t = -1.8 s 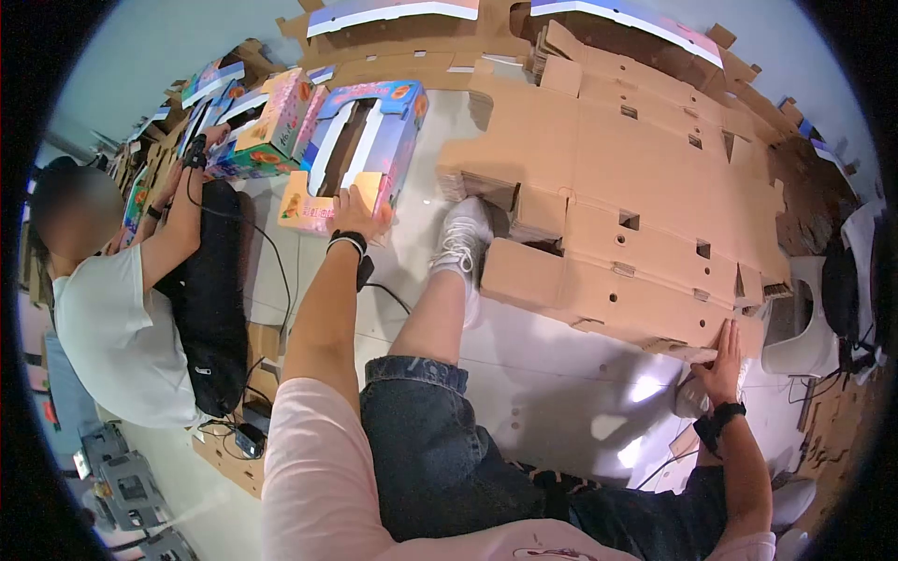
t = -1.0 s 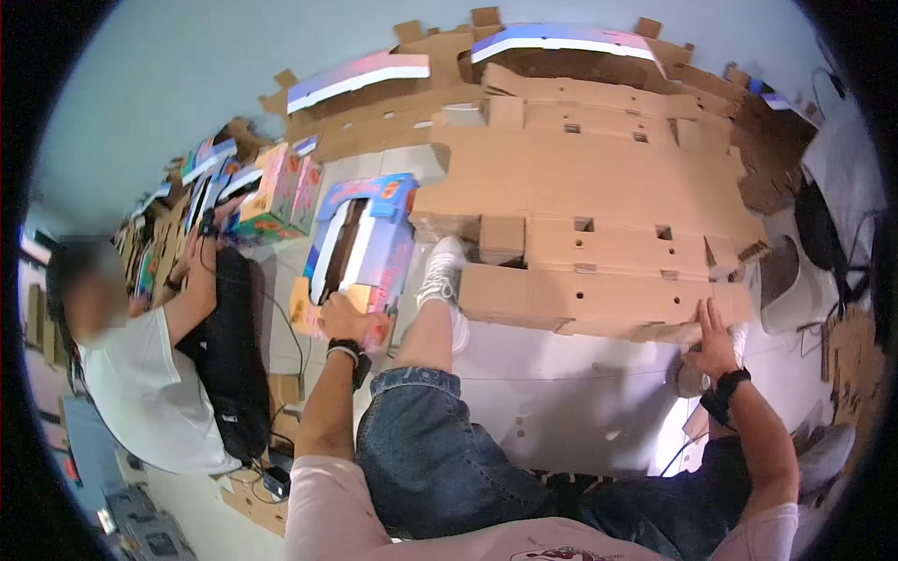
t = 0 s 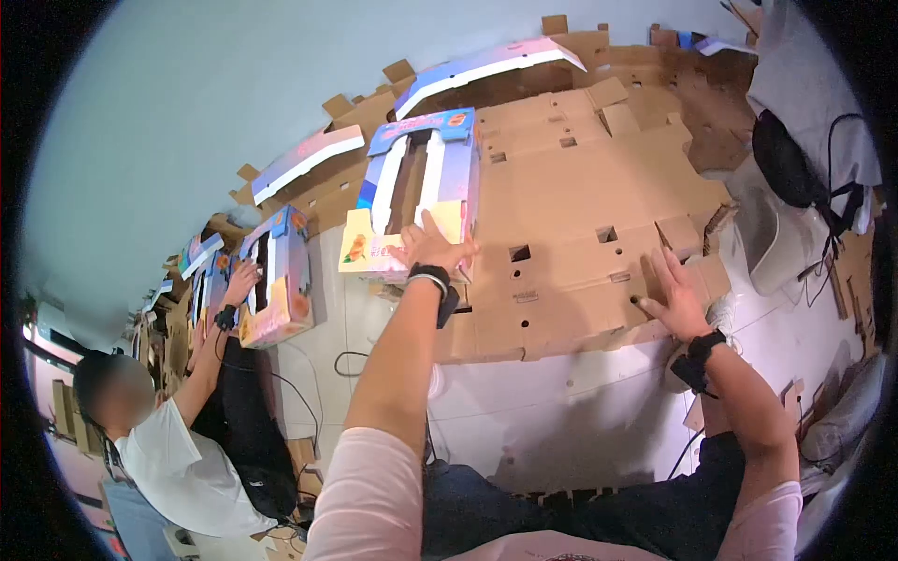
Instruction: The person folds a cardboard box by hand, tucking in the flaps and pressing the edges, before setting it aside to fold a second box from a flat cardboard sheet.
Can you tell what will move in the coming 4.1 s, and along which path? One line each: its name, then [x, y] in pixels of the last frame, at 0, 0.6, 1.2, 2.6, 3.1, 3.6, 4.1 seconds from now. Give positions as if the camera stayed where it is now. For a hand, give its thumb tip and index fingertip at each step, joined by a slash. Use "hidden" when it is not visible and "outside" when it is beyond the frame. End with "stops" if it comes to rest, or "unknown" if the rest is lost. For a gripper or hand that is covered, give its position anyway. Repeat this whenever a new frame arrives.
colorful peach-print cardboard box: [413, 194] [473, 140] [605, 151] [586, 150] [583, 249] [602, 262] [606, 263]
left hand: [475, 249]/[418, 210] [508, 209]/[462, 158] [525, 286]/[491, 244] [486, 310]/[459, 282] [484, 314]/[461, 285] [512, 312]/[489, 286] [551, 339]/[540, 300]
right hand: [646, 304]/[654, 256] [633, 300]/[651, 262] [632, 301]/[649, 262] [608, 213]/[598, 166] [623, 357]/[609, 288] [637, 363]/[645, 281] [679, 347]/[680, 323]

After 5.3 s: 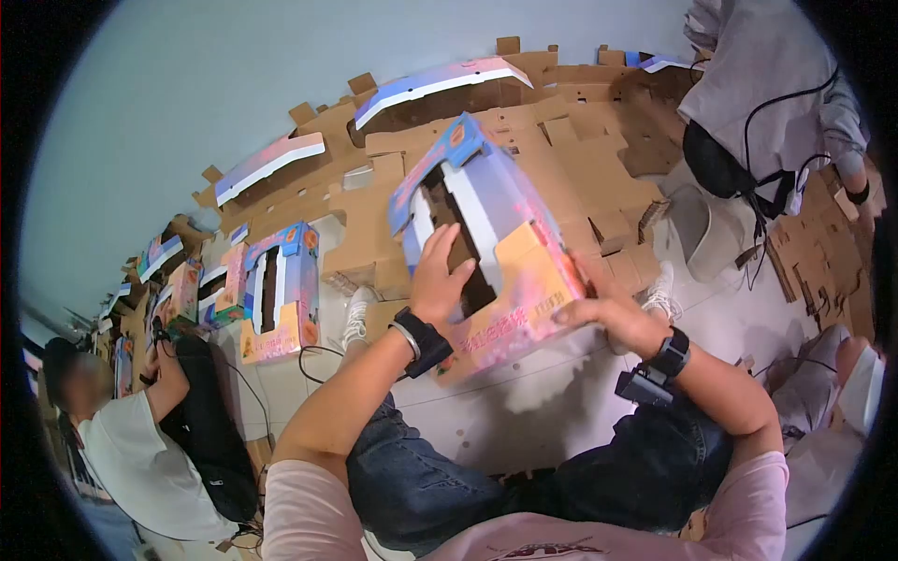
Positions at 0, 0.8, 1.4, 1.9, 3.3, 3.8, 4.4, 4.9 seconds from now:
colorful peach-print cardboard box: [481, 247] [450, 262] [454, 261] [453, 260] [471, 265] [468, 266] [478, 269] [479, 267]
left hand: [468, 263]/[456, 226] [532, 288]/[500, 283] [531, 291]/[514, 282] [533, 289]/[512, 239] [451, 301]/[433, 278] [423, 308]/[396, 298] [428, 317]/[411, 306] [436, 326]/[412, 309]
right hand: [561, 316]/[567, 257] [525, 358]/[527, 299] [526, 370]/[528, 303] [535, 357]/[538, 298] [548, 333]/[548, 309] [551, 332]/[548, 313] [569, 320]/[561, 315] [566, 319]/[561, 316]

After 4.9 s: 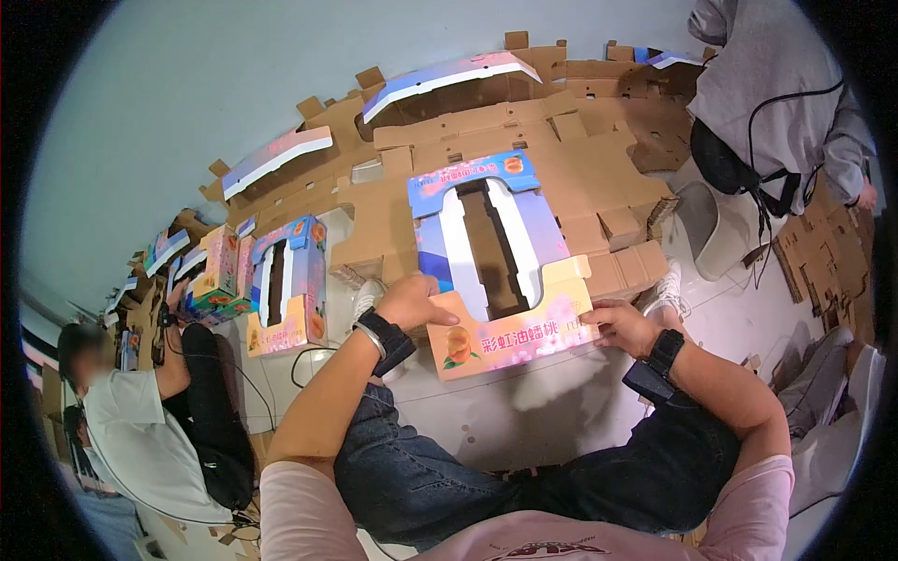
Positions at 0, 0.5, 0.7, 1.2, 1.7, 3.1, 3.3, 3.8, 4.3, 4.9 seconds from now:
colorful peach-print cardboard box: [497, 262] [497, 263] [496, 263] [496, 262] [498, 263] [497, 261] [495, 261] [495, 262] [496, 264] [486, 285]
left hand: [453, 321]/[428, 303] [454, 321]/[431, 302] [453, 320]/[431, 301] [452, 321]/[436, 299] [442, 315]/[436, 297] [443, 313]/[432, 271] [438, 315]/[441, 267] [438, 298]/[464, 271] [443, 305]/[480, 275] [486, 375]/[512, 311]
right hand: [583, 315]/[576, 312] [582, 316]/[578, 312] [582, 316]/[578, 313] [583, 316]/[578, 317] [584, 318]/[579, 320] [580, 326]/[579, 324] [579, 327]/[579, 323] [578, 331]/[576, 326] [592, 305]/[579, 319] [621, 276]/[603, 288]

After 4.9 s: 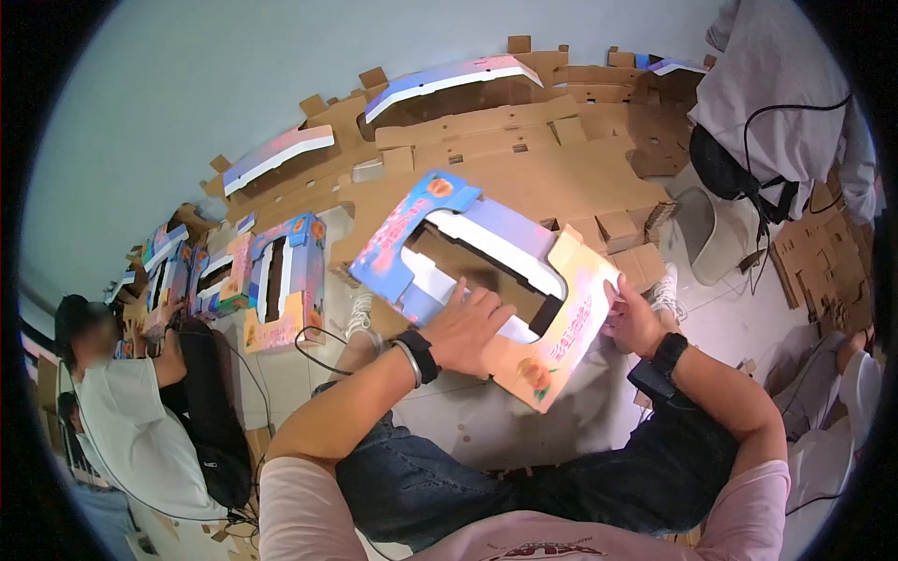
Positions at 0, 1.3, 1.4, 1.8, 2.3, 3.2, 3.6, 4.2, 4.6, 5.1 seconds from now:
colorful peach-print cardboard box: [484, 285] [502, 357] [507, 359] [520, 362] [524, 362] [518, 323] [511, 310] [533, 275] [512, 281] [508, 290]
left hand: [482, 374]/[509, 311] [446, 300]/[451, 294] [449, 316]/[455, 304] [463, 329]/[469, 302] [471, 322]/[475, 301] [451, 263]/[446, 240] [432, 239]/[437, 236] [482, 284]/[458, 237] [544, 345]/[539, 297] [573, 357]/[544, 328]
right hand: [618, 279]/[600, 290] [573, 345]/[567, 333] [572, 348]/[568, 336] [574, 352]/[567, 342] [580, 363]/[568, 339] [578, 353]/[566, 322] [584, 344]/[567, 311] [595, 280]/[578, 293] [575, 300]/[565, 306] [560, 318]/[552, 329]

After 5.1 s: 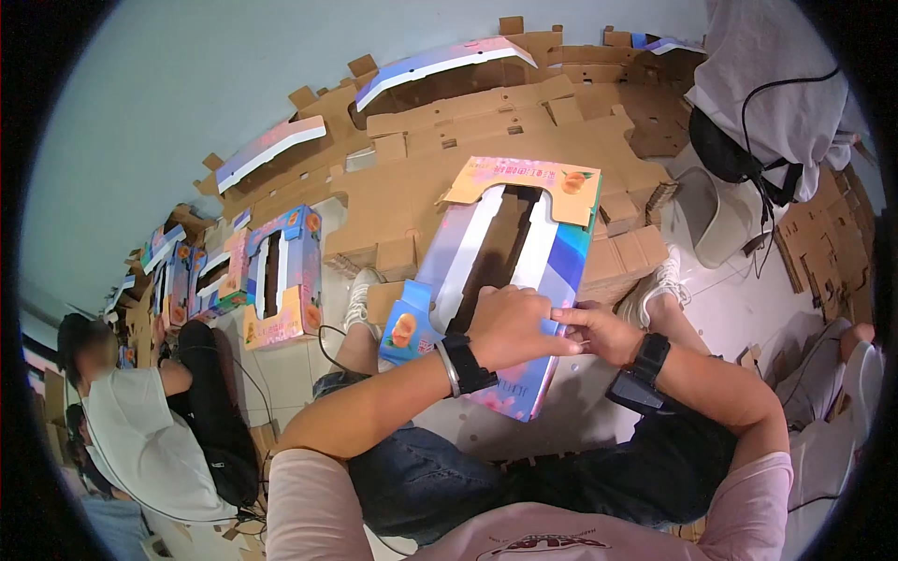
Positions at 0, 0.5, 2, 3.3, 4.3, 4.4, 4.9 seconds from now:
colorful peach-print cardboard box: [502, 280] [497, 281] [503, 281] [505, 281] [505, 282] [510, 279] [536, 262]
left hand: [570, 350]/[541, 320] [557, 354]/[553, 335] [532, 326]/[528, 304] [530, 329]/[526, 308] [525, 328]/[526, 306] [517, 321]/[518, 300] [489, 352]/[505, 275]
right hand: [557, 309]/[550, 319] [555, 317]/[548, 323] [562, 314]/[547, 314] [564, 315]/[554, 315] [565, 315]/[553, 315] [570, 311]/[555, 313] [613, 260]/[592, 276]

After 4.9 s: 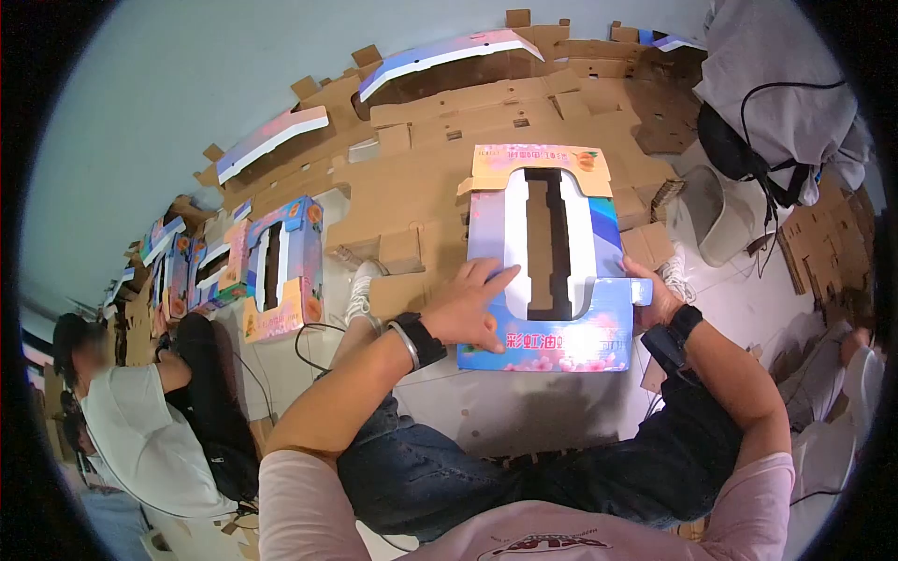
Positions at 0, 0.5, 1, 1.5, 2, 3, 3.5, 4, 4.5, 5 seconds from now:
left hand: [496, 348]/[514, 269] [495, 344]/[494, 255] [504, 332]/[474, 268] [496, 324]/[488, 284] [494, 317]/[492, 298] [510, 321]/[513, 300] [516, 322]/[517, 301] [517, 322]/[519, 298] [511, 329]/[513, 309] [511, 337]/[504, 288]
right hand: [622, 256]/[600, 271] [635, 250]/[613, 272] [630, 254]/[612, 273] [627, 261]/[612, 271] [636, 250]/[630, 259] [591, 265]/[586, 251] [566, 281]/[561, 264] [544, 296]/[543, 274] [484, 306]/[495, 277] [484, 317]/[501, 298]

